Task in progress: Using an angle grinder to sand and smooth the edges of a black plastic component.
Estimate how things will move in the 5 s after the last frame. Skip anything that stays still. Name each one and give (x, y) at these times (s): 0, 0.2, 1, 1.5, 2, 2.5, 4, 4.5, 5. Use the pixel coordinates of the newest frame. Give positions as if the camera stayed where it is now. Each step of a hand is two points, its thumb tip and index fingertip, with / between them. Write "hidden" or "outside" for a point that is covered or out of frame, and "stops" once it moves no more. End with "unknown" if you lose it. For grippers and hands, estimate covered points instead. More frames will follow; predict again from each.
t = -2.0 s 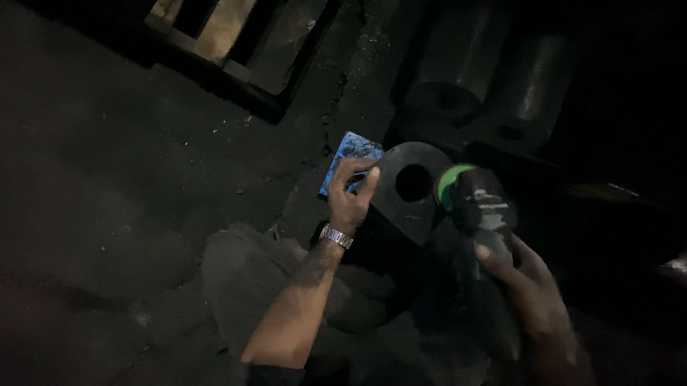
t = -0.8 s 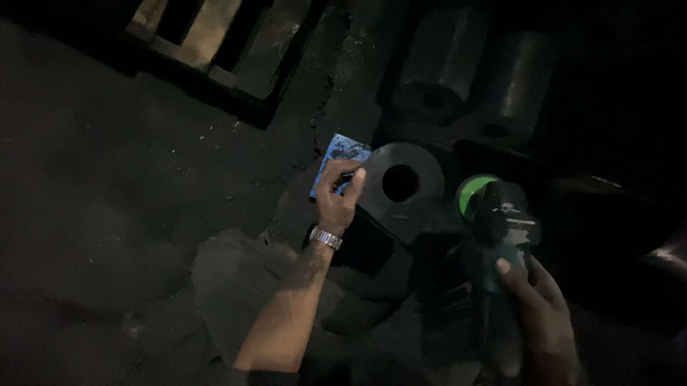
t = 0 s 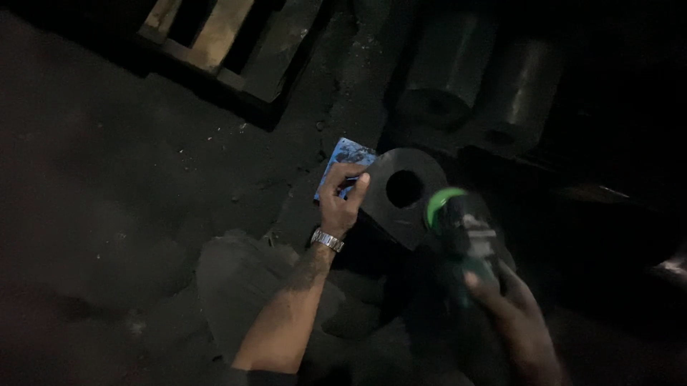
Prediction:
angle grinder with green disc: (473, 255) (459, 231) (464, 259) (440, 256) (443, 261) (461, 259) (473, 254) (465, 253) (443, 258)
black plastic block with round hole: (403, 194) (398, 192) (397, 181) stops
left hand: (359, 176)/(360, 169) (359, 177)/(358, 171) (379, 157)/(369, 140) (379, 142)/(383, 136) (376, 143)/(380, 137) (380, 143)/(382, 140) (373, 143)/(377, 140) stops
right hand: (462, 274)/(501, 263) (450, 255)/(495, 245) (457, 289)/(490, 269) (435, 285)/(464, 260) (436, 287)/(456, 269) (450, 285)/(479, 270) (463, 284)/(505, 268) (464, 286)/(505, 266) (457, 312)/(467, 281)

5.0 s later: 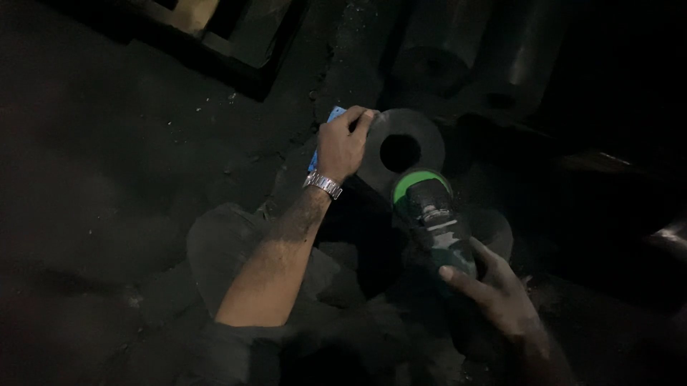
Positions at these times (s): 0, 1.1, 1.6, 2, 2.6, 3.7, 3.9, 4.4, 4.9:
angle grinder with green disc: (440, 236) (461, 235) (444, 224) (414, 224) (415, 220) (494, 250) (491, 249) (453, 222) (505, 261)
black plastic block with round hole: (398, 158) (400, 160) (402, 160) (403, 160) (403, 161) (393, 166) (392, 164) (393, 167) (390, 172)
left hand: (369, 114)/(375, 113) (362, 111)/(374, 116) (362, 113)/(374, 118) (350, 114)/(375, 120) (348, 155)/(354, 146) (396, 149)/(406, 117) (399, 154)/(394, 110) (385, 166)/(354, 136) (379, 169)/(357, 132)
right hand: (453, 289)/(464, 258) (455, 266)/(492, 251) (439, 255)/(482, 237) (411, 257)/(437, 235) (413, 250)/(439, 227) (486, 277)/(502, 250) (490, 270)/(502, 258) (446, 243)/(487, 236) (501, 282)/(509, 274)

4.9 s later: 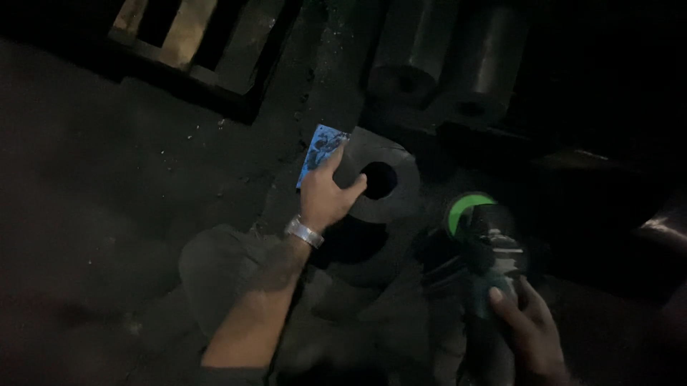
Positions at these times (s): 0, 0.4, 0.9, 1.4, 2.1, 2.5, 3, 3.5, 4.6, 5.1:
angle grinder with green disc: (494, 262) (443, 248) (423, 260) (400, 241) (422, 243) (395, 252) (497, 246) (458, 246) (448, 239) (442, 240)
left hand: (363, 179)/(340, 143) (364, 155)/(365, 131) (321, 172)/(319, 152) (312, 172)/(316, 155) (316, 174)/(321, 160) (316, 171)/(322, 158) (349, 183)/(307, 141) (366, 162)/(382, 127) (342, 175)/(334, 150) (343, 178)/(336, 151)
right hand: (490, 283)/(500, 274) (440, 284)/(469, 261) (417, 288)/(432, 263) (396, 273)/(412, 247) (417, 280)/(431, 247) (393, 281)/(406, 255) (496, 263)/(503, 254) (456, 285)/(464, 256) (450, 293)/(450, 265) (432, 269)/(465, 252)

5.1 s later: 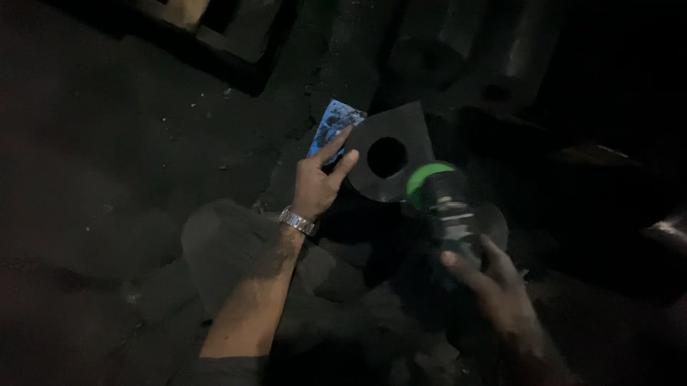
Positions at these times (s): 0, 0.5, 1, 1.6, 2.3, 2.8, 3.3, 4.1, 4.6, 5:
angle grinder with green disc: (452, 227) (439, 233) (500, 218) (460, 215) (441, 210) (447, 184) (445, 187) (465, 250) (447, 172) (449, 261)
left hand: (355, 158)/(349, 129) (353, 158)/(347, 130) (377, 160)/(348, 126) (368, 150)/(362, 112) (354, 134)/(359, 117) (353, 133)/(357, 116) (355, 130)/(359, 116) (347, 130)/(352, 114) stops
right hand: (441, 256)/(474, 241) (439, 255)/(476, 239) (491, 237)/(505, 226) (452, 244)/(495, 219) (442, 231)/(473, 211) (439, 211)/(469, 190) (449, 220)/(481, 215) (456, 275)/(498, 264) (435, 196)/(471, 182) (454, 299)/(472, 281)

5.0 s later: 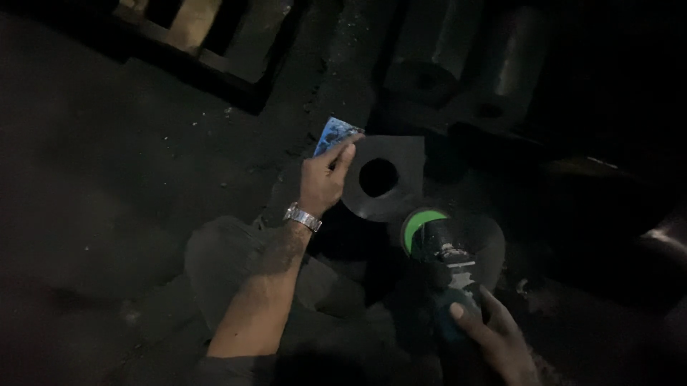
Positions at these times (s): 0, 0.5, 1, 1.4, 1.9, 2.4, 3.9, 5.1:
angle grinder with green disc: (451, 274) (444, 257) (431, 256) (448, 255) (437, 253) (446, 253) (429, 245) (463, 231)
left hand: (351, 150)/(355, 134) (354, 146)/(359, 132) (354, 145)/(360, 131) (355, 147)/(361, 133) (354, 147)/(360, 133) (354, 146)/(360, 132) (353, 146)/(358, 132) (370, 167)/(362, 136)
right hand: (456, 313)/(475, 295) (438, 283)/(451, 262) (430, 287)/(460, 263) (442, 285)/(474, 270) (436, 277)/(462, 263) (448, 285)/(481, 270) (433, 275)/(476, 255) (451, 268)/(495, 245)

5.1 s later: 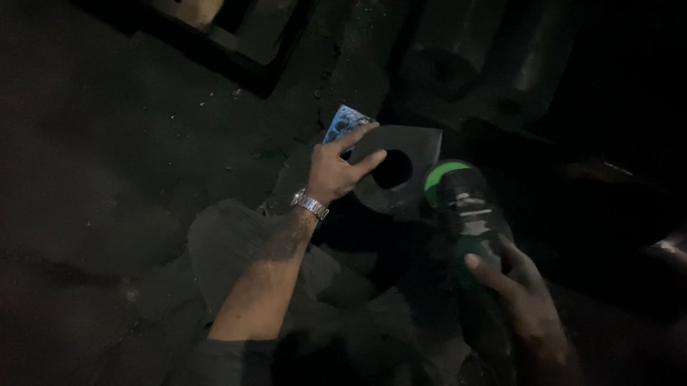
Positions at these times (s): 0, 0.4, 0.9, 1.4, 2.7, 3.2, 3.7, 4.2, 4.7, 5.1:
angle grinder with green disc: (471, 226) (461, 233) (466, 244) (488, 252) (439, 243) (432, 240) (424, 240) (420, 228) (406, 220) (444, 244)
left hand: (380, 157)/(373, 125) (382, 151)/(376, 123) (378, 150)/(373, 120) (375, 148)/(370, 119) (363, 139)/(370, 123) (368, 142)/(375, 131) (370, 144)/(377, 132) (369, 141)/(376, 131) (364, 139)/(373, 129) (337, 163)/(351, 157)
right hand: (458, 263)/(502, 242) (446, 268)/(484, 248) (455, 274)/(484, 255) (477, 283)/(520, 269) (443, 275)/(463, 257) (423, 268)/(442, 247) (423, 275)/(448, 251) (413, 262)/(450, 239) (400, 254)/(435, 231) (441, 268)/(474, 256)

